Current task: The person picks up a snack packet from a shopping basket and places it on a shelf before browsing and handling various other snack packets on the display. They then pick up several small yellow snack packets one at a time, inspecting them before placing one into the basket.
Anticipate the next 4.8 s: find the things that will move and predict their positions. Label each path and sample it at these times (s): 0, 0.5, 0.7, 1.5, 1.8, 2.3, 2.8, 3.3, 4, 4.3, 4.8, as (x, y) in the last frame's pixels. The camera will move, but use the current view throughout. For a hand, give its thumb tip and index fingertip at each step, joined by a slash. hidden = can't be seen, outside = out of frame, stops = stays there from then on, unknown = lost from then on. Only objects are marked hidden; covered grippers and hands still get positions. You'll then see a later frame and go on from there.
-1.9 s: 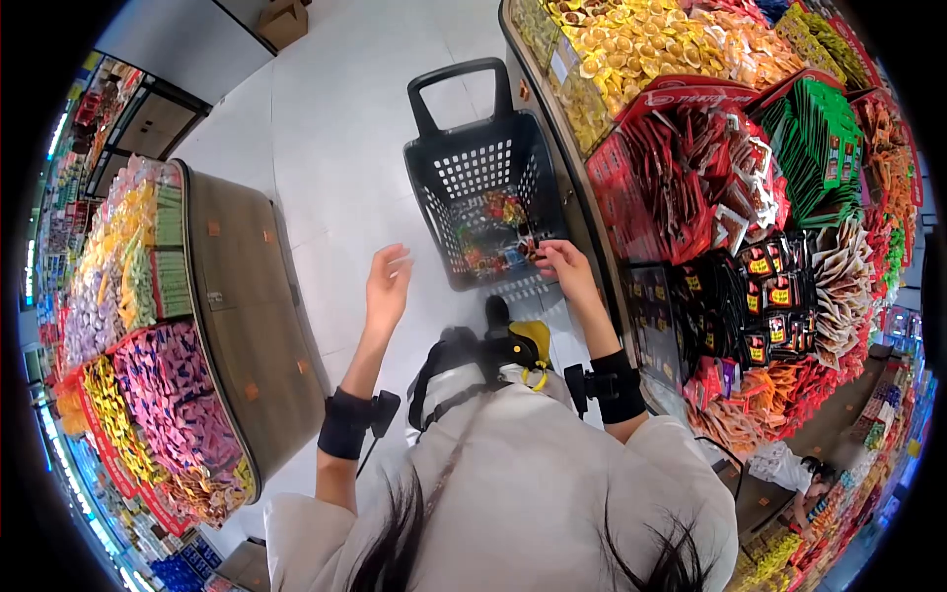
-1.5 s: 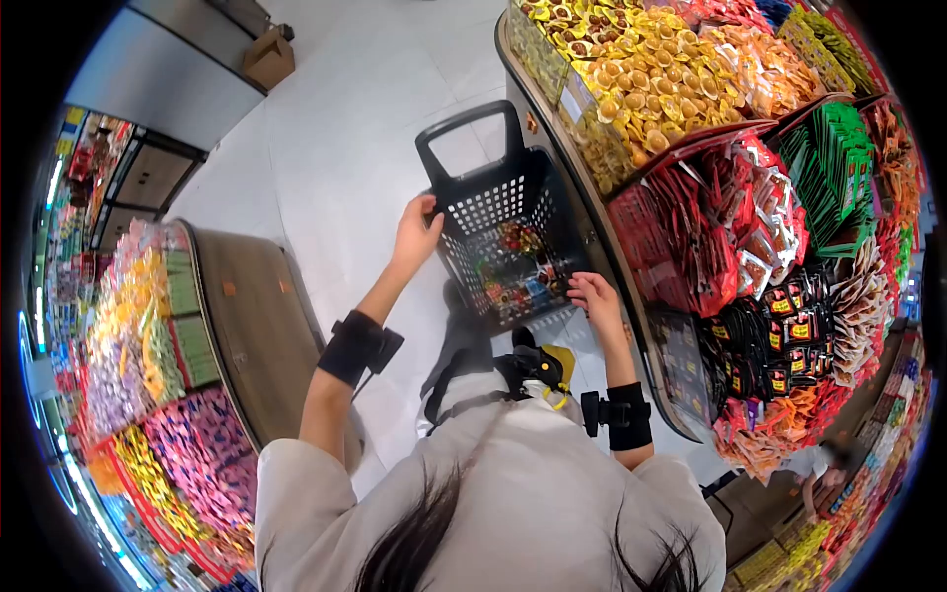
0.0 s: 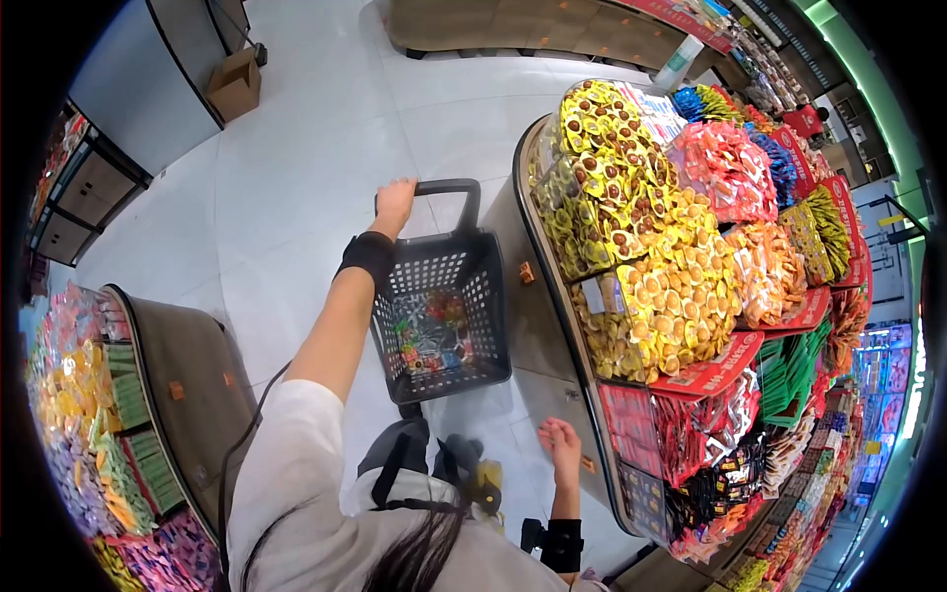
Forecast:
black plastic shopping basket: (440, 314) (420, 270) (421, 251) (425, 198) (423, 191) (418, 189) (417, 199) stops
left hand: (407, 191)/(411, 187) (406, 146)/(410, 142) (424, 132)/(430, 128) (493, 108)/(499, 106) (511, 115)/(515, 113) (514, 112)/(522, 111) (376, 173)/(375, 163) (335, 232)/(332, 222) (369, 213)/(365, 208) (370, 208)/(367, 203) (378, 208)/(376, 205)
right hand: (554, 424)/(548, 420) (547, 345)/(540, 343) (545, 306)/(537, 306) (522, 280)/(515, 280) (490, 277)/(485, 275) (473, 260)/(467, 264) (473, 249)/(469, 257) (436, 221)/(433, 226) (423, 204)/(423, 207) (421, 217)/(423, 220) (422, 241)/(425, 241)

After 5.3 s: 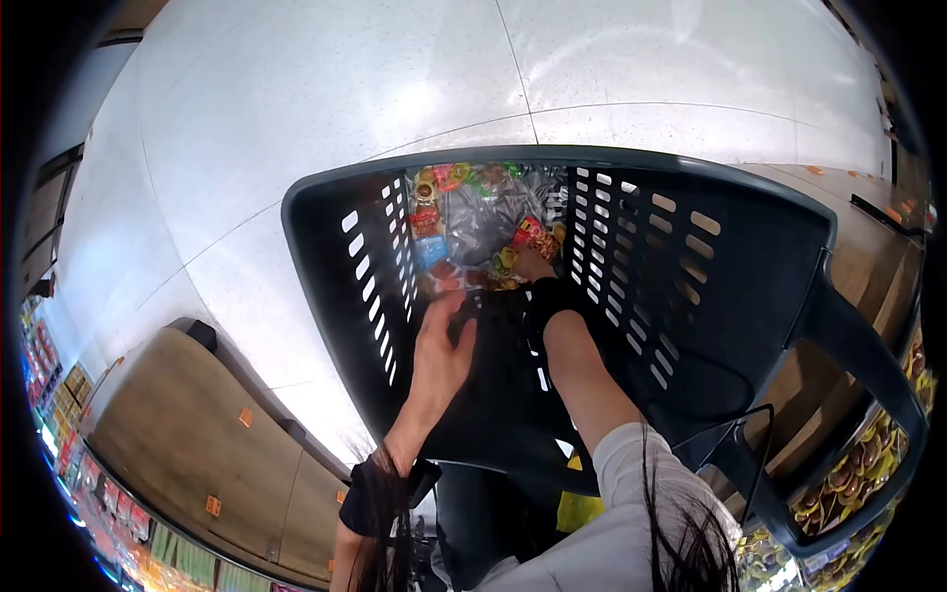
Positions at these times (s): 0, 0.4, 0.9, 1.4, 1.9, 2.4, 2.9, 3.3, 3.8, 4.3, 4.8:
small yellow snack packet: (507, 260) (506, 259) (523, 293) hidden hidden hidden hidden outside outside hidden hidden
left hand: (470, 321)/(461, 295) (460, 326)/(453, 299) (458, 468)/(444, 441) unknown
right hand: (513, 271)/(512, 251) (505, 268)/(514, 261) (514, 272)/(525, 265) unknown

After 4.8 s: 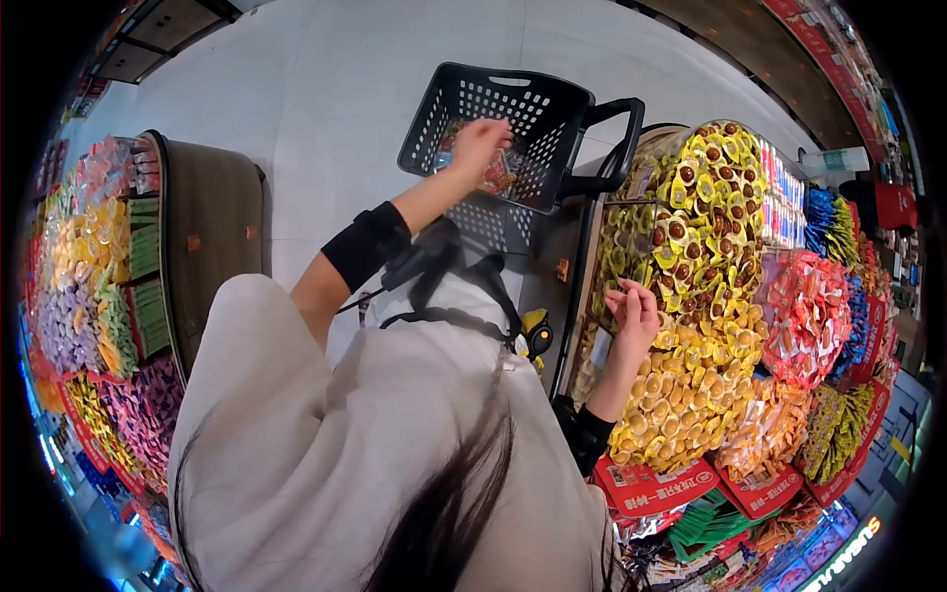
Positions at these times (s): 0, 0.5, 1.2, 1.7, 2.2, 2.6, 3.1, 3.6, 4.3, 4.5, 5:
left hand: (507, 125)/(508, 129) (403, 91)/(405, 95) (467, 91)/(468, 95) (555, 119)/(557, 118) (645, 240)/(647, 237) (680, 284)/(682, 282) (755, 340)/(760, 330) (747, 352)/(761, 339) (699, 342)/(712, 337) stops
right hand: (634, 290)/(628, 282) (574, 195)/(567, 193) (576, 203)/(572, 201) (652, 257)/(648, 256) (677, 358)/(674, 352) (680, 369)/(679, 363) (683, 406)/(681, 399) (679, 451)/(681, 443) (669, 456)/(670, 449) stops

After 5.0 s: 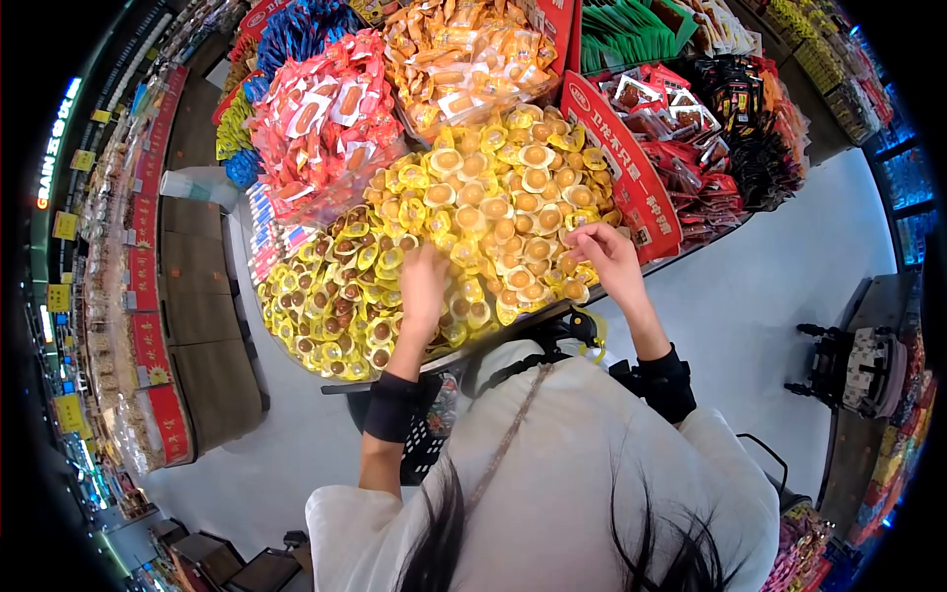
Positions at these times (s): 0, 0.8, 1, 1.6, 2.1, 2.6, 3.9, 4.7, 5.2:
small yellow snack packet: hidden hidden hidden hidden hidden (581, 167) (528, 267) (438, 293) (478, 297)
left hand: (443, 263)/(434, 259) (443, 207)/(439, 187) (440, 208)/(435, 186) (449, 281)/(440, 275) (455, 292)/(450, 286) (450, 283)/(439, 269) (510, 280)/(511, 274) (425, 300)/(425, 300) (464, 302)/(461, 301)
right hand: (581, 237)/(574, 236) (595, 235)/(587, 235) (596, 235)/(587, 235) (584, 231)/(577, 233) (586, 223)/(581, 221) (589, 183)/(584, 155) (542, 255)/(533, 254) (585, 300)/(584, 278) (580, 306)/(569, 283)

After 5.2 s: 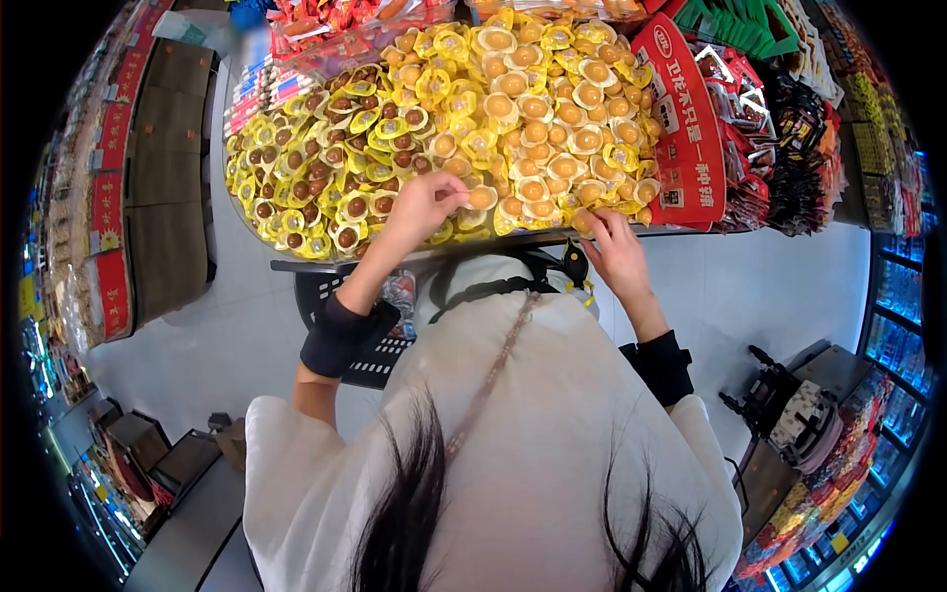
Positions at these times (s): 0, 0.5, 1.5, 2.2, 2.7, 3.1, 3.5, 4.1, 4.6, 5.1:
small yellow snack packet: (583, 222) (583, 223) (565, 199) (556, 180) (551, 178) (559, 183) (630, 130) (631, 108) hidden hidden
left hand: (465, 197)/(461, 195) (464, 197)/(458, 192) (556, 201)/(569, 191) (536, 180)/(547, 172) unknown
right hand: (589, 242)/(588, 215) (588, 238)/(586, 213) (582, 228)/(584, 212) (576, 194)/(574, 188) (569, 194)/(565, 191) (577, 189)/(577, 186) (637, 108)/(636, 116) (627, 102)/(637, 107) (620, 136)/(624, 127) (637, 159)/(638, 149)

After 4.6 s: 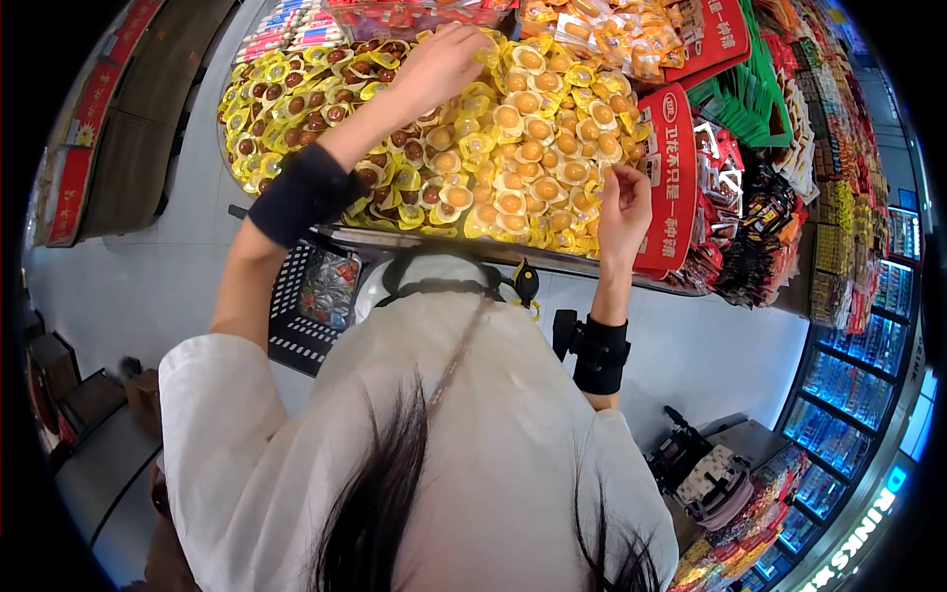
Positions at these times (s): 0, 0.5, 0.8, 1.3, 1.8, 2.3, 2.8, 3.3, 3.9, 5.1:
small yellow snack packet: (487, 52) (486, 50) (502, 59) (482, 42) (502, 93) hidden hidden hidden hidden hidden
small yellow snack packet: hidden hidden hidden hidden hidden hidden hidden (583, 230) (576, 207) (570, 219)
left hand: (476, 64)/(486, 46) (483, 56)/(488, 39) (495, 51)/(504, 53) (475, 47)/(471, 31) (500, 97)/(500, 80) (495, 99)/(495, 88) (493, 100)/(495, 86) (484, 145)/(487, 127) (542, 194)/(546, 178) (504, 166)/(508, 164)
right hand: (612, 175)/(617, 169) (620, 200)/(622, 191) (622, 204)/(625, 196) (628, 218)/(630, 210) (633, 221)/(635, 215) (636, 222)/(638, 214) (626, 221)/(628, 214) (584, 225)/(588, 219) (595, 215)/(594, 214) (588, 226)/(590, 225)

